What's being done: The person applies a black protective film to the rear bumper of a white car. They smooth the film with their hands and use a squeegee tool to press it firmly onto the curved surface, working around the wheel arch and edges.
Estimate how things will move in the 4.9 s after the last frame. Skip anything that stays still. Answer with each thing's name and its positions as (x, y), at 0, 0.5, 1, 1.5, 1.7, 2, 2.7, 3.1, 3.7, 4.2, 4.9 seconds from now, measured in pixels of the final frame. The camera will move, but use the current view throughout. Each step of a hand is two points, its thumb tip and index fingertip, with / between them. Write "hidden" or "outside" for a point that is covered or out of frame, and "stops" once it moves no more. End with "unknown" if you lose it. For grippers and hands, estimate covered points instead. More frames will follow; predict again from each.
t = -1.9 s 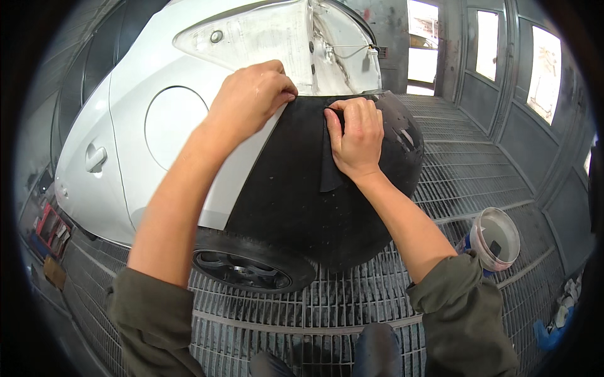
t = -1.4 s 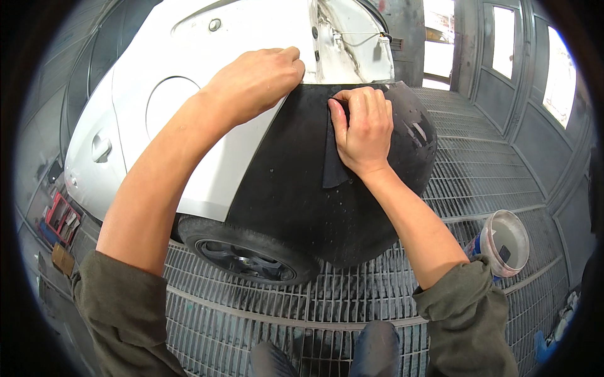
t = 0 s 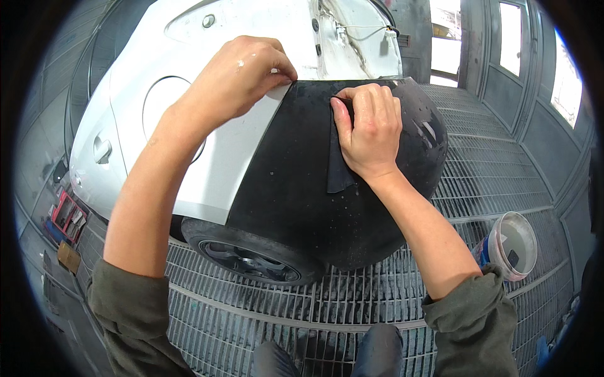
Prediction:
folded black sandpaper-like sheet: (339, 149) (338, 150) (347, 143) (342, 199) (348, 207) (316, 181) (319, 202) (317, 213) (350, 210) (369, 174) (357, 103)
left hand: (282, 74)/(287, 71) (291, 72)/(288, 70) (296, 116)/(299, 105) (322, 190)/(334, 165) (322, 205)/(327, 183) (315, 202)/(302, 194) (323, 221)/(308, 186) (297, 217)/(278, 186) (347, 221)/(342, 224) (308, 157)/(306, 163) (274, 164)/(269, 143)
right hand: (333, 102)/(341, 102) (331, 102)/(341, 103) (342, 94)/(351, 93) (333, 147)/(324, 156) (321, 160)/(316, 175) (338, 129)/(321, 155) (321, 181)/(320, 176) (327, 197)/(334, 196) (328, 193)/(327, 188) (337, 146)/(343, 149) (334, 66)/(344, 77)

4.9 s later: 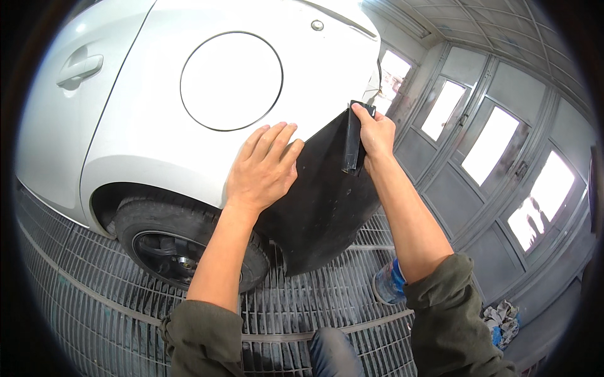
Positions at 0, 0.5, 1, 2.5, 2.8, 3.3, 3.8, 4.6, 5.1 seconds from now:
right hand: (353, 106)/(352, 115) (355, 105)/(356, 113) (352, 105)/(364, 112) (354, 103)/(358, 110) (354, 102)/(359, 108) (356, 101)/(360, 108) (357, 103)/(361, 110) (357, 101)/(362, 112) (353, 103)/(358, 115)

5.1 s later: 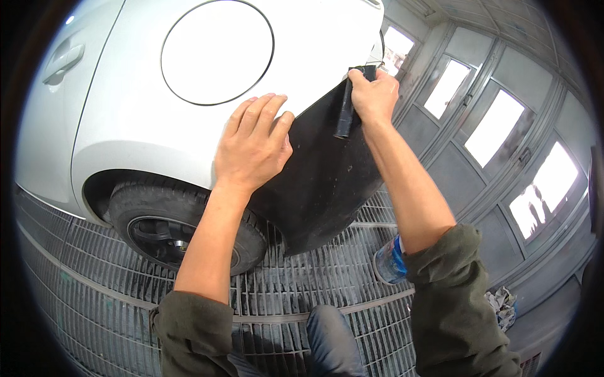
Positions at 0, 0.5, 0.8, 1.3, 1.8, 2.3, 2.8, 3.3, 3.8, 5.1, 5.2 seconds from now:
folded black sandpaper-like sheet: (349, 101) (363, 117) (350, 110) (343, 113) (347, 113) (336, 112) (334, 110) (336, 109) (336, 106) stops
left hand: (277, 132)/(287, 115) (271, 133)/(281, 116) (262, 136)/(278, 115) (317, 103)/(330, 79) (314, 103)/(329, 81) (302, 111)/(319, 86) (310, 110)/(319, 85) stops
right hand: (354, 73)/(359, 86) (367, 86)/(367, 93) (364, 80)/(369, 100) (354, 86)/(360, 100) (358, 85)/(363, 100) (347, 77)/(345, 92) (345, 74)/(350, 96) (347, 74)/(350, 90) (348, 74)/(349, 86) (348, 73)/(352, 92) (352, 72)/(355, 91)

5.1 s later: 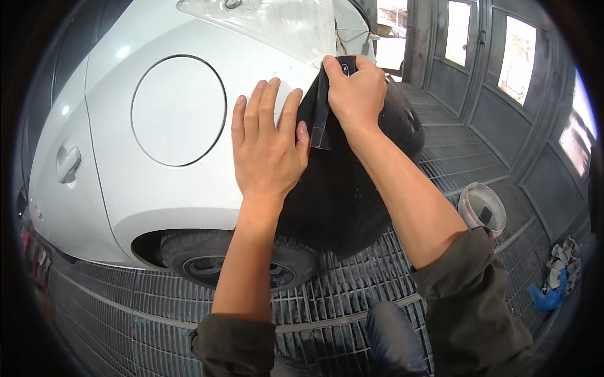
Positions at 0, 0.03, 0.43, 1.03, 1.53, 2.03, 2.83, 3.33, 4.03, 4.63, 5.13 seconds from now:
folded black sandpaper-like sheet: (325, 101) (327, 101) (373, 105) (354, 112) (337, 107) (340, 108) (338, 106) (340, 109) (337, 106) (335, 108) (332, 111)
left hand: (297, 123)/(298, 91) (298, 122)/(298, 91) (291, 123)/(303, 91) (292, 138)/(303, 109) (294, 135)/(303, 104) stops
right hand: (326, 63)/(342, 81) (330, 61)/(345, 78) (380, 58)/(367, 69) (351, 76)/(340, 67) (325, 67)/(334, 75) (329, 63)/(343, 77) stops

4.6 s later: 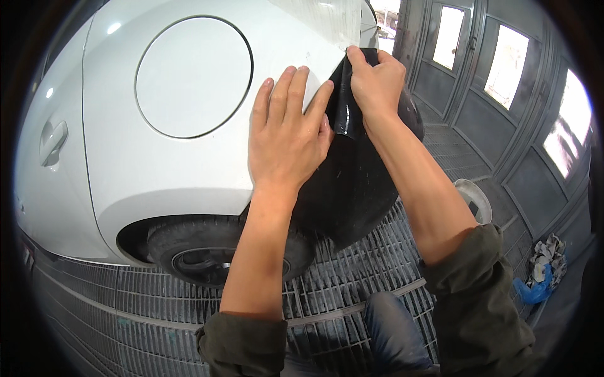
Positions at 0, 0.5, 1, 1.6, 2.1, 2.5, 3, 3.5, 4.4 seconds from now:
folded black sandpaper-like sheet: (349, 93) (345, 97) (369, 104) (372, 108) stops
left hand: (316, 115)/(326, 86) (314, 117)/(326, 86) (304, 119)/(318, 86) (315, 104)/(328, 74) (318, 56)/(318, 49) (329, 49)/(323, 45) (332, 47)/(327, 46) (335, 49)/(327, 46) (314, 83)/(331, 58)
right hand: (350, 49)/(358, 70) (348, 49)/(356, 66) (378, 63)/(381, 68) (378, 72)/(380, 77) (374, 74)/(378, 79) stops

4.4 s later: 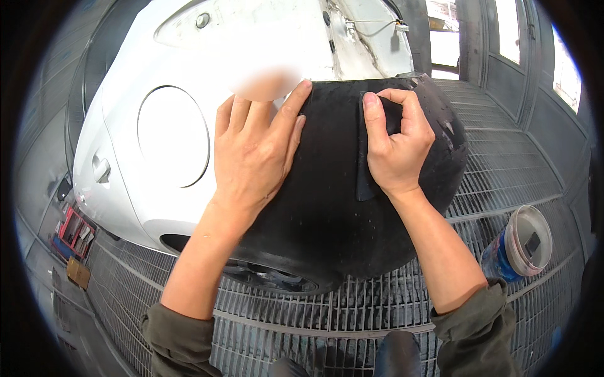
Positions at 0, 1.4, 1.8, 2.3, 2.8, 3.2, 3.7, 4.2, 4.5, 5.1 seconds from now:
folded black sandpaper-like sheet: (368, 144) (403, 172) (357, 194) (363, 222) (357, 232) (376, 145) (365, 114) (364, 114) (365, 110) (362, 109)
left hand: (293, 119)/(306, 86) (365, 188)/(371, 164) (346, 191)/(340, 187) (338, 208)/(340, 197) (324, 187)/(331, 192) (295, 152)/(285, 126) stops
right hand: (366, 95)/(378, 99) (350, 123)/(361, 115) (364, 155)/(355, 156) (351, 187)/(347, 178) (332, 194)/(332, 196) (347, 92)/(354, 104) (345, 65)/(362, 81) (345, 67)/(362, 81) (346, 64)/(361, 75) (339, 62)/(354, 70)

